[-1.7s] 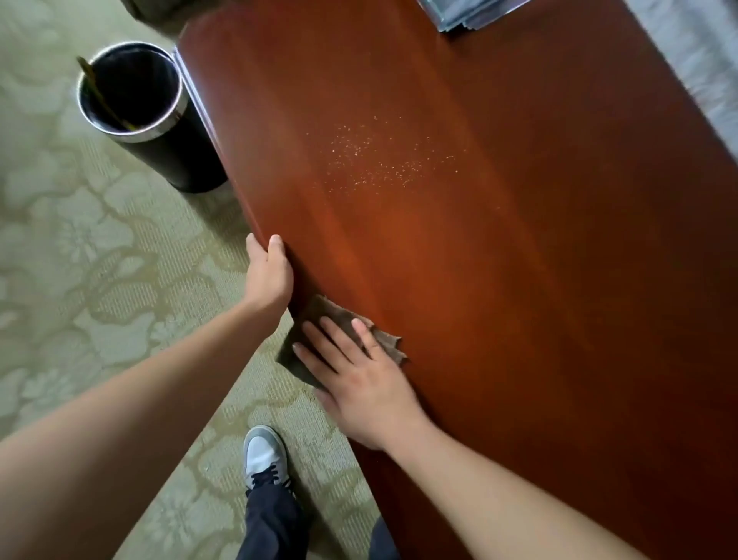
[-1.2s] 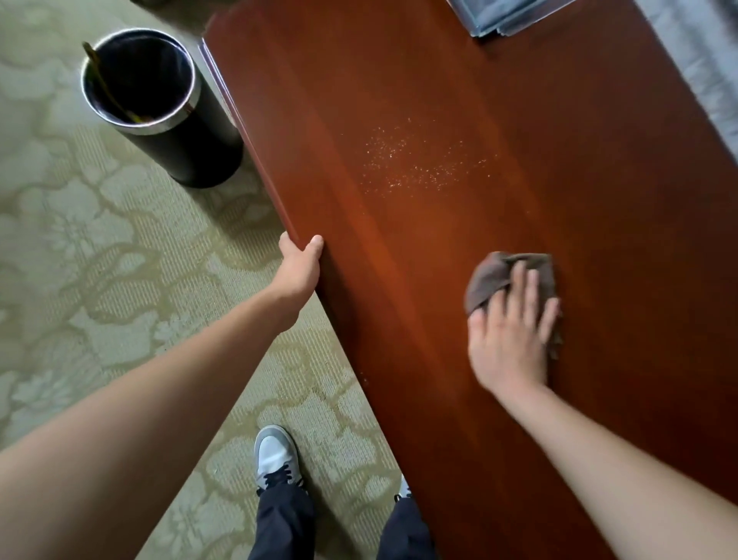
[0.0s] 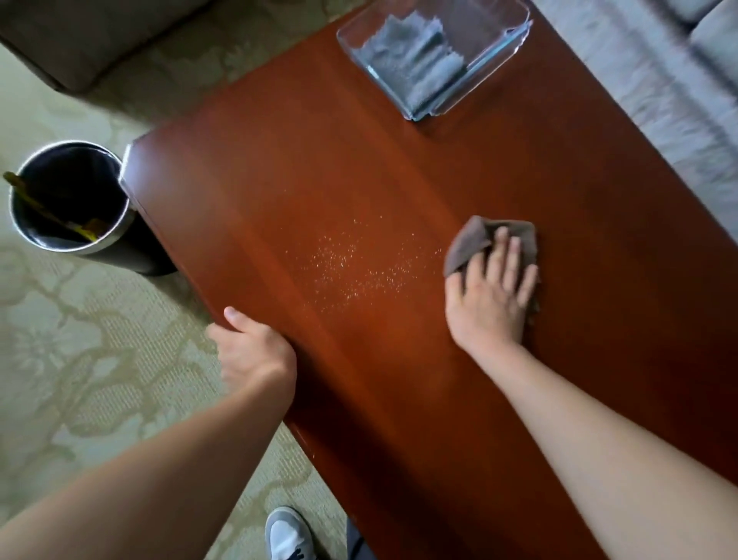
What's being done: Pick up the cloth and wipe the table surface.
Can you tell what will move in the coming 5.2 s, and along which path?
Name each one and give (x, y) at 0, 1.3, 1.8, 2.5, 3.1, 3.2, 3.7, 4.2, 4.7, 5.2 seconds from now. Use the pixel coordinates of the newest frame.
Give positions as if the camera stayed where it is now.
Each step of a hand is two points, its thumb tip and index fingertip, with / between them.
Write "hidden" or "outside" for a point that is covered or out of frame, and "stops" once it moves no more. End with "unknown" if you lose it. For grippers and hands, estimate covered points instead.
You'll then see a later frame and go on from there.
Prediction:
brown cloth: (492, 254) (259, 337) (207, 240) (424, 342) (242, 214) (301, 212) (408, 210) (309, 74) (145, 175) (315, 199)
left hand: (223, 312)/(218, 330) (127, 298)/(192, 294) (132, 225)/(195, 234) (171, 250)/(173, 256) (187, 302)/(223, 301) (178, 290)/(210, 294) (153, 259)/(191, 284) (151, 261)/(194, 281) (156, 264)/(194, 279) (205, 324)/(223, 313)
right hand: (457, 269)/(482, 242) (254, 375)/(253, 323) (193, 279)/(189, 237) (384, 360)/(430, 351) (219, 243)/(211, 194) (267, 239)/(279, 198) (369, 225)/(400, 207) (276, 90)/(301, 62) (124, 203)/(100, 180) (293, 222)/(319, 210)

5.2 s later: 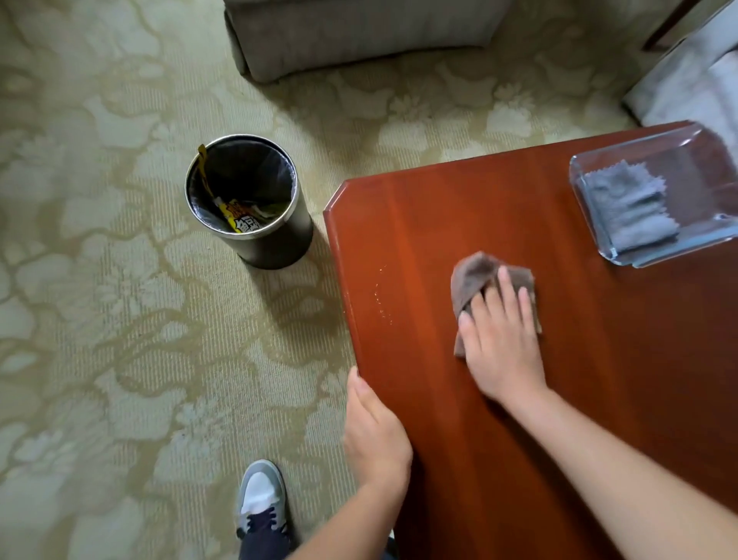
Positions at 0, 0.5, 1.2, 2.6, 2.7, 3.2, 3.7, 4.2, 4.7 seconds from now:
brown cloth: (492, 298) (341, 253) (379, 246) (591, 333) (556, 328) (683, 384) (703, 500) outside outside
left hand: (357, 379)/(356, 363) (352, 390)/(359, 388) (326, 306)/(341, 325) (345, 264)/(313, 272) (362, 261)/(325, 242) (598, 364)/(604, 338) (690, 357)/(704, 336) (699, 355)/(713, 336) (696, 353)/(709, 334)
right hand: (469, 314)/(482, 303) (312, 283)/(318, 240) (356, 281)/(353, 257) (553, 334)/(576, 330) (517, 329)/(537, 318) (650, 382)/(647, 369) (667, 511)/(661, 492) (724, 445)/(719, 420) outside

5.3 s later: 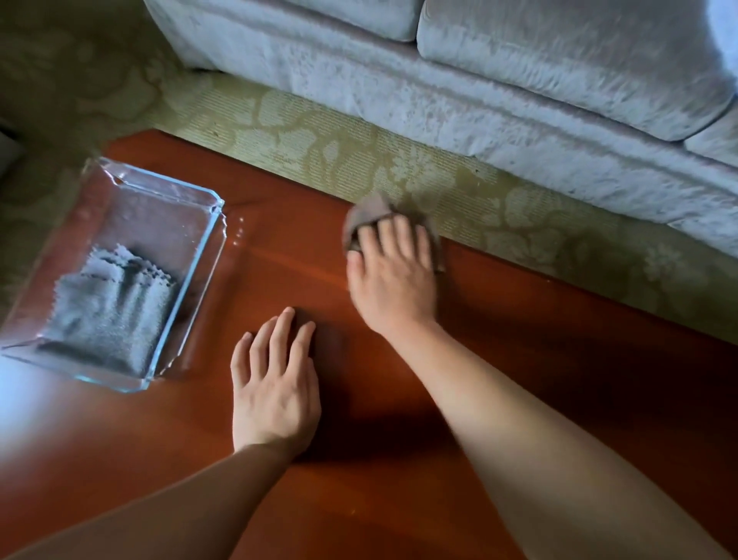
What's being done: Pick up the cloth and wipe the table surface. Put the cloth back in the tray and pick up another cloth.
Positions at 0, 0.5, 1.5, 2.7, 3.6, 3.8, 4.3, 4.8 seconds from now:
brown cloth: (390, 234) (499, 277) (298, 433) (160, 488) (63, 426) (28, 447) stops
clear plastic tray: (121, 274) (121, 274) (121, 274) (121, 274) (121, 274) (121, 274) (147, 262) (327, 335)
left hand: (302, 363)/(301, 325) (303, 363)/(301, 324) (174, 501)/(191, 468) outside outside outside (28, 318)/(43, 312) (209, 394)/(219, 390)
right hand: (358, 253)/(368, 236) (464, 279)/(489, 271) (259, 470)/(296, 437) (110, 525)/(159, 489) (12, 461)/(32, 432) (51, 429)/(61, 404) (173, 330)/(190, 324) (352, 426)/(363, 402)

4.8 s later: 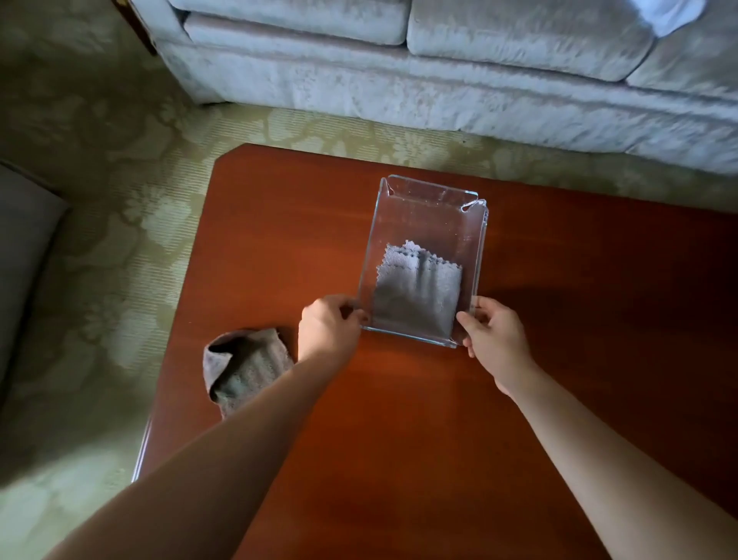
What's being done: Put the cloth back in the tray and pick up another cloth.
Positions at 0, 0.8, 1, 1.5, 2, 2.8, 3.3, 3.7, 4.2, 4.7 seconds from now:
brown cloth: (247, 367) (247, 367) (252, 370) (230, 256) (255, 190) (321, 195) (329, 239) (254, 283) (340, 320) (235, 363)
clear plastic tray: (423, 260) (449, 265) stops
left hand: (359, 312)/(365, 309) (143, 335)/(156, 333) (146, 362)/(147, 355) (146, 286)/(186, 295) (178, 250)/(198, 269) (177, 253)/(198, 275) (175, 254)/(192, 274) (153, 271)/(191, 283) (168, 294)/(179, 304) (164, 326)/(176, 354)
right hand: (461, 314)/(462, 300) (276, 374)/(281, 335) (213, 399)/(208, 355) (198, 281)/(187, 254) (220, 202)/(217, 168) (283, 195)/(302, 162) (296, 252)/(305, 217) (213, 305)/(219, 262) (310, 333)/(318, 294) (193, 390)/(199, 343)

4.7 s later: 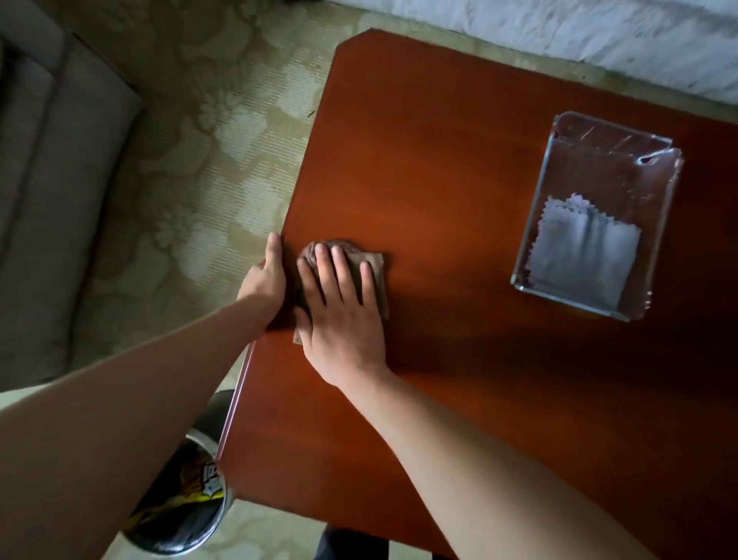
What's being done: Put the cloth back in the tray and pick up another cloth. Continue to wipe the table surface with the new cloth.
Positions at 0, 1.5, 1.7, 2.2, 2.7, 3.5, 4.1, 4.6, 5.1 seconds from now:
brown cloth: (341, 286) (460, 337) (520, 303) (594, 173) (600, 175) stops
grey cloth with zigzag edges: (582, 254) (582, 254) (582, 254) (582, 254) (630, 253) (502, 217) (355, 182) (490, 52) (359, 45)
left hand: (275, 233)/(274, 268) (447, 305)/(440, 306) (511, 268)/(503, 269) (594, 145)/(586, 131) (573, 242)/(553, 177) (453, 210)/(431, 220) (282, 179)/(300, 195) (309, 105)/(308, 130) (309, 108)/(316, 144)
right hand: (301, 306)/(311, 257) (488, 328)/(495, 331) (562, 301)/(569, 308) (639, 152)/(647, 156) (611, 248)/(629, 231) (507, 219)/(526, 183) (335, 210)/(341, 168) (462, 89)/(485, 59) (331, 74)/(341, 34)

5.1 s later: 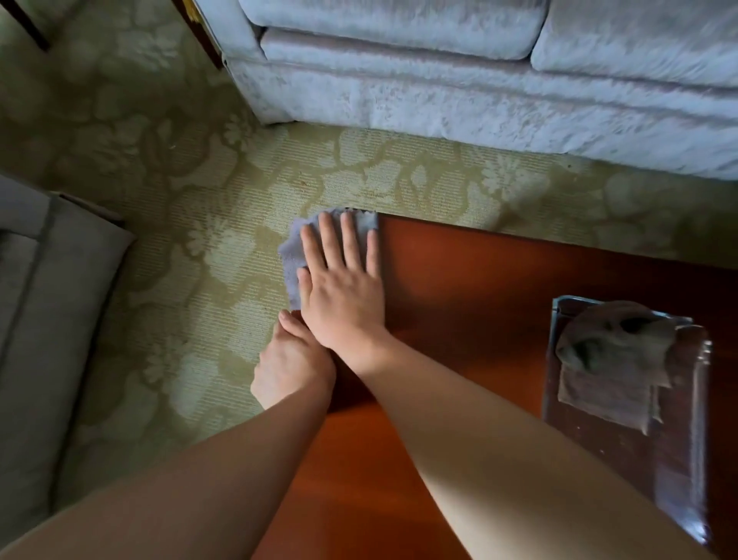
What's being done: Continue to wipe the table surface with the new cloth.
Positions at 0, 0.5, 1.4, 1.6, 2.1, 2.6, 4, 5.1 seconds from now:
grey cloth with zigzag edges: (329, 254) (463, 290) (397, 370) (310, 385) (480, 496) outside outside outside
left hand: (282, 310)/(295, 326) (279, 312)/(284, 324) (263, 455)/(266, 462) (263, 453)/(265, 459) (261, 452)/(260, 448) (250, 457)/(257, 436) outside outside
right hand: (303, 268)/(312, 224) (433, 302)/(458, 261) (379, 365)/(401, 320) (289, 386)/(302, 336) (456, 486)/(480, 435) outside/(335, 496) outside outside

